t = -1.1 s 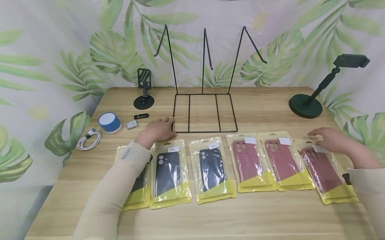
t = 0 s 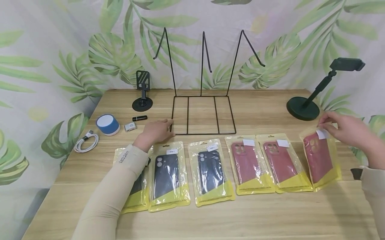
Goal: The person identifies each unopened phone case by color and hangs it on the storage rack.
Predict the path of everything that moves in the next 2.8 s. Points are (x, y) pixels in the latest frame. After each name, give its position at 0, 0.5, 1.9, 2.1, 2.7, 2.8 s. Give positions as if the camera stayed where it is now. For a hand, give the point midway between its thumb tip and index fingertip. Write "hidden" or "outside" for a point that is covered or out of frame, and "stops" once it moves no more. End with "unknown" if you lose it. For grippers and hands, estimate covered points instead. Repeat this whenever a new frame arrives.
red phone case in yellow pouch: (321, 157) (317, 135) (248, 91) (247, 88) (236, 70) (236, 68)
right hand: (310, 127) (319, 116) (259, 63) (256, 58) (246, 42) (245, 41)

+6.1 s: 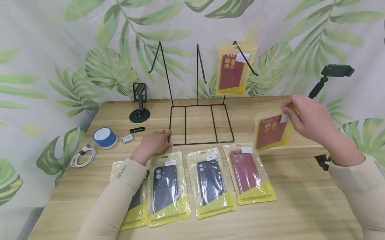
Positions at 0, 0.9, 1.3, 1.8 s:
red phone case in yellow pouch: (273, 131) (245, 97) (241, 88) (234, 77)
right hand: (275, 108) (252, 72) (244, 62) (238, 53)

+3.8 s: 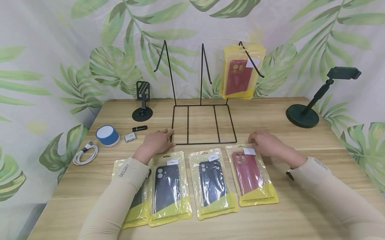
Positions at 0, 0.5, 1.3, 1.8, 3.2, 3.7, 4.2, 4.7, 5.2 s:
red phone case in yellow pouch: (250, 173) (250, 174) (250, 149) (255, 112) (241, 82) stops
right hand: (243, 144) (246, 144) (261, 122) (279, 86) (257, 57) (258, 65) (230, 127) (225, 134) unknown

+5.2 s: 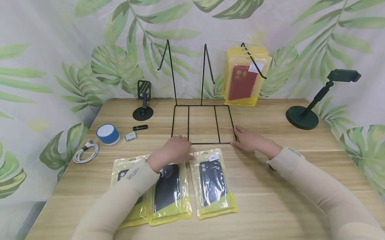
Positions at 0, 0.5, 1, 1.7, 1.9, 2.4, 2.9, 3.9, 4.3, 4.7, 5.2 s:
black phone case in yellow pouch: (213, 183) (213, 182) (214, 170) (215, 125) (217, 117) (212, 106) (208, 92) (208, 74) stops
left hand: (184, 154) (185, 155) (194, 140) (188, 99) (190, 90) (187, 81) (188, 66) (186, 52) (185, 62) (178, 115) (158, 155)

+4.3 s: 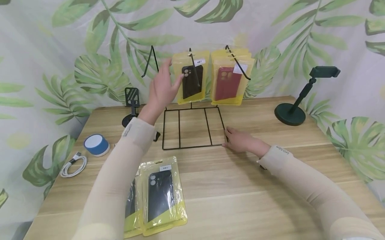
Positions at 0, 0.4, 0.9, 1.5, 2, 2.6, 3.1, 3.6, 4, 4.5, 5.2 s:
black phone case in yellow pouch: (162, 195) (162, 195) (162, 195) (163, 194) (173, 165) (197, 123) (199, 111) (195, 98) (194, 87) (194, 82) (193, 81)
left hand: (170, 67) (167, 120) (148, 162) (145, 163) (155, 137) (177, 100) (183, 87) (180, 76) (179, 65) (178, 61) (160, 85)

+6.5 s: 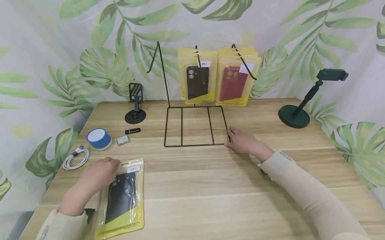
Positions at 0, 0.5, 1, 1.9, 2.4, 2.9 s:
black phone case in yellow pouch: (122, 197) (126, 199) (129, 185) (197, 127) (205, 111) (197, 96)
left hand: (112, 165) (105, 171) (115, 153) (179, 105) (190, 83) (183, 70)

